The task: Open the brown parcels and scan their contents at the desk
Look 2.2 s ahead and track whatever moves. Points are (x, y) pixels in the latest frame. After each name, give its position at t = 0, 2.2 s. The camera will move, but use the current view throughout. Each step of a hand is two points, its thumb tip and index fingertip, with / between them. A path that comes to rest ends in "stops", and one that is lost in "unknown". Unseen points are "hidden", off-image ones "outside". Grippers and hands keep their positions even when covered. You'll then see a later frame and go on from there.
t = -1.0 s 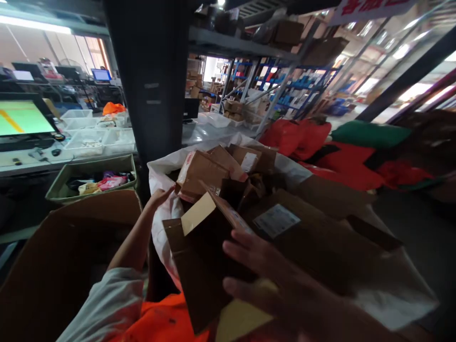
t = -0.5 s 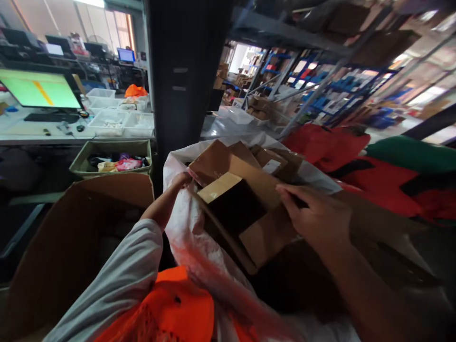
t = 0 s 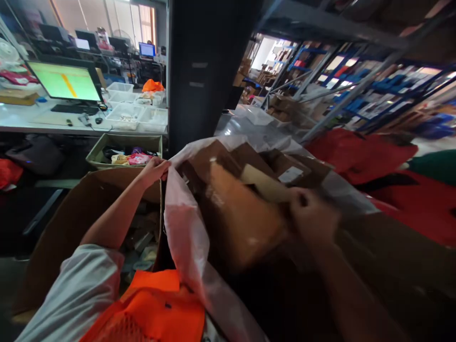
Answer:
large white woven sack: (256, 242) (291, 253)
left hand: (169, 162)/(162, 172) outside

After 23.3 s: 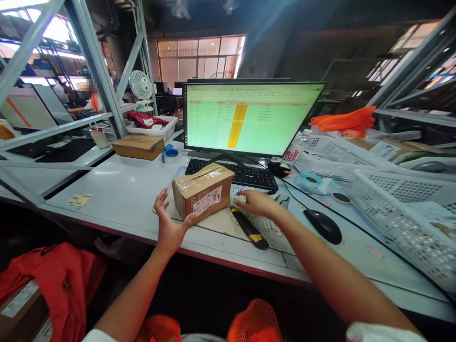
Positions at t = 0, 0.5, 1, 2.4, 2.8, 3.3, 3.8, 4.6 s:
small taped brown parcel with label: (204, 193) (192, 202) hidden (181, 202) (181, 184) (200, 211) (188, 206) (185, 205)
black and yellow utility knife: (249, 228) (264, 220) (271, 217) (226, 209) (249, 219) (216, 206) (258, 212) (252, 226)
left hand: (193, 213)/(166, 193) (181, 220)/(166, 188) unknown
right hand: (235, 201)/(237, 194) (258, 206)/(248, 203) (251, 205)/(246, 208) (220, 205)/(211, 185) (242, 217)/(233, 199) (214, 206)/(193, 195) (254, 207)/(242, 198) (191, 213)/(189, 206)

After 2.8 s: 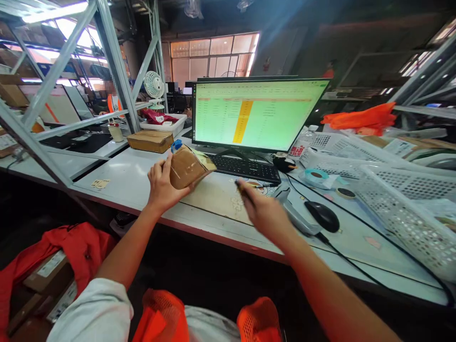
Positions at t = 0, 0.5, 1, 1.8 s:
small taped brown parcel with label: (190, 167) (206, 193) (195, 189) (193, 187)
black and yellow utility knife: (249, 200) (219, 185) (261, 199) (251, 203)
left hand: (191, 186)/(173, 154) (201, 207)/(185, 176) (173, 202)/(164, 177) (191, 160)/(189, 170)
right hand: (243, 198)/(237, 183) (218, 186)/(200, 177) (257, 195)/(246, 187) (198, 191)/(196, 187)

